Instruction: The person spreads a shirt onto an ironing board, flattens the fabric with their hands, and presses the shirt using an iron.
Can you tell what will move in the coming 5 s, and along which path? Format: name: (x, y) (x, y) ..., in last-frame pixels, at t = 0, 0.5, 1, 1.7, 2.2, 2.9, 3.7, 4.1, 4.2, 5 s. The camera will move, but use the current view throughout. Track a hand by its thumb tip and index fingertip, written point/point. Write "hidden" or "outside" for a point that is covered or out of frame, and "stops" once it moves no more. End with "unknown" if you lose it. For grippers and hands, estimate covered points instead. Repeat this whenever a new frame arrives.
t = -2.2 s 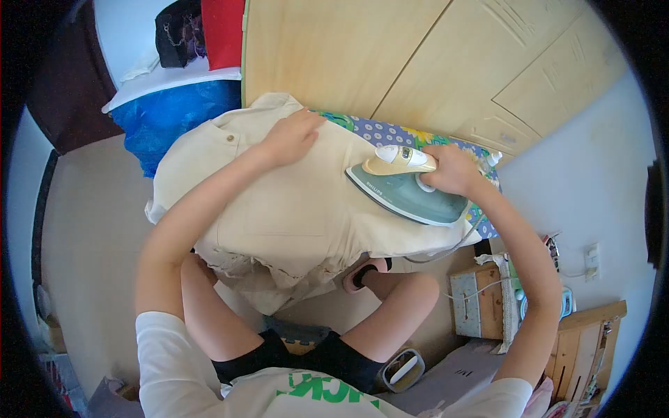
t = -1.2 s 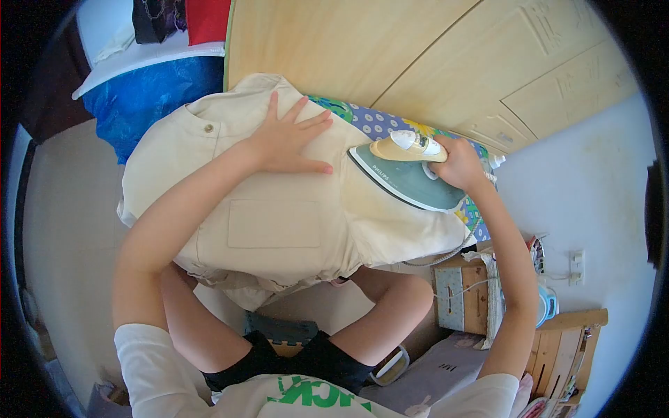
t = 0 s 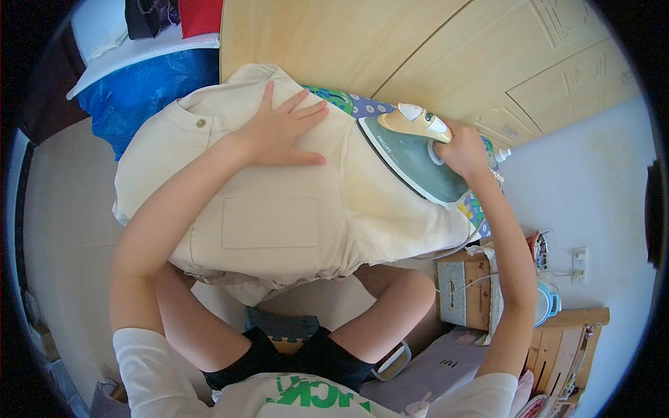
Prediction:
right hand: (437, 143)/(437, 130) (439, 150)/(436, 135) (435, 149)/(436, 139) (435, 151)/(435, 139) (435, 148)/(435, 135) (437, 151)/(434, 137) (435, 151)/(436, 142) (440, 148)/(441, 138) (445, 148)/(445, 138) (439, 155)/(443, 148)

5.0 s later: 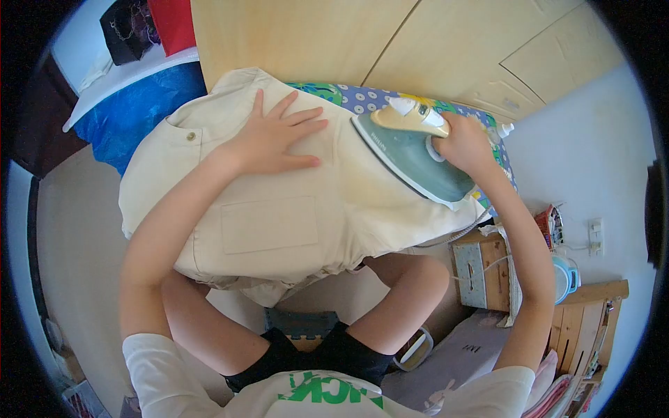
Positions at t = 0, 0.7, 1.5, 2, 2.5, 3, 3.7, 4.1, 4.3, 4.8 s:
green and cream steam iron: (416, 147) (420, 145) (381, 147) (308, 154) (311, 162) (287, 155) (401, 162) (442, 138) (439, 152) (413, 184)
cream shirt: (286, 188) (286, 188) (286, 188) (286, 188) (311, 188) (297, 181) (282, 190) stops
left hand: (311, 164)/(322, 120) (270, 151)/(284, 116) (252, 104)/(260, 86) (235, 92)/(241, 72) (351, 106)/(294, 72) (319, 117)/(280, 62) (456, 132)/(419, 74) (476, 191)/(478, 164) (320, 110)/(324, 105) (298, 130)/(296, 101)
right hand: (437, 136)/(440, 129) (442, 133)/(445, 124) (375, 73)/(374, 91) (402, 102)/(391, 112) (453, 184)/(458, 187) (454, 174)/(458, 173) (471, 90)/(432, 125) (454, 105)/(450, 117) (450, 153)/(451, 136) (416, 177)/(427, 168)

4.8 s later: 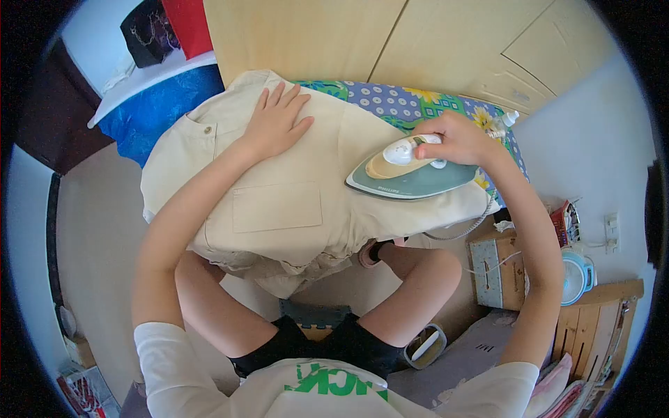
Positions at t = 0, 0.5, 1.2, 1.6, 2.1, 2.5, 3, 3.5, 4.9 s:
green and cream steam iron: (415, 169) (410, 168) (398, 151) (400, 154) (421, 139) (408, 140) (411, 127) (412, 127) (256, 125)
left hand: (307, 121)/(304, 96) (296, 115)/(304, 98) (309, 127)/(308, 94) (309, 142)/(315, 107) unknown
right hand: (412, 156)/(426, 151) (413, 155)/(423, 145) (389, 125)/(406, 127) (393, 130)/(410, 129) (409, 93)/(434, 117) (402, 109)/(414, 116) (398, 83)/(416, 97) (393, 90)/(414, 106) (369, 136)/(365, 121)

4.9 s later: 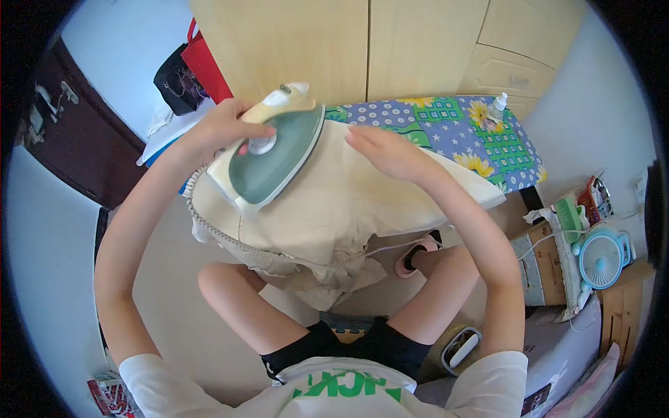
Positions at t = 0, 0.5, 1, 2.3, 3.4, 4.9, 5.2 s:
green and cream steam iron: (268, 148) (282, 158) (285, 174) (285, 178) (291, 172) (284, 151) (268, 167)
left hand: (273, 129)/(267, 127) (287, 141)/(273, 142) (283, 166)/(275, 155) (279, 170)/(274, 159) (289, 165)/(282, 156) (277, 142)/(270, 134) (266, 158)/(257, 145)
right hand: (345, 141)/(350, 132) (387, 155)/(397, 158) (390, 150)/(394, 150) (440, 154)/(444, 156) stops

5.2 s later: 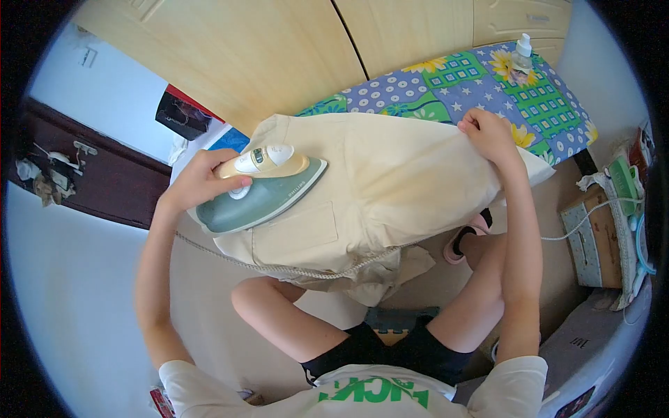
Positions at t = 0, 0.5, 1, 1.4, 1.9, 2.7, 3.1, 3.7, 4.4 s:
green and cream steam iron: (257, 189) (275, 189) (271, 183) (234, 162) (293, 203) (311, 172) (320, 145) (267, 175) (291, 193)
cream shirt: (345, 192) (352, 193) (348, 194) (344, 195) (352, 196) (358, 190) (359, 191) (352, 191) (349, 192)
left hand: (249, 183)/(243, 168) (267, 181)/(263, 165) (266, 174)/(259, 160) (226, 137)/(220, 145) (271, 160)/(278, 182) (296, 126)/(301, 151) (313, 102)/(314, 120) (261, 158)/(252, 156) (293, 167)/(285, 149)

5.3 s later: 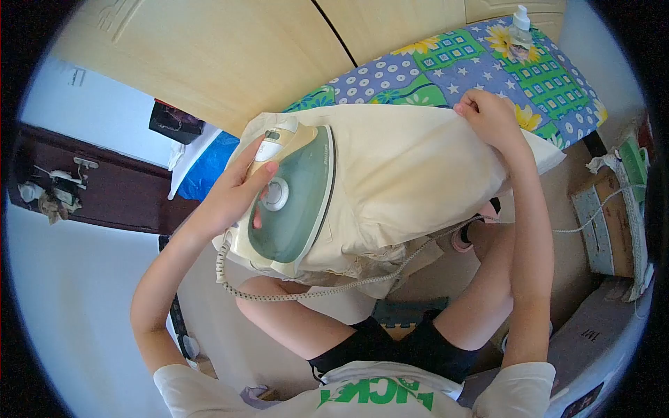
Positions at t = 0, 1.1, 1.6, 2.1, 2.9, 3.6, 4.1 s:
green and cream steam iron: (285, 194) (280, 182) (270, 186) (271, 183) (270, 179) (270, 172) (269, 180)
left hand: (278, 164)/(268, 140) (275, 151)/(272, 128) (267, 157)/(264, 135) (266, 153)/(265, 129) (268, 150)/(272, 125) (267, 141)/(268, 120) (265, 151)/(269, 128)

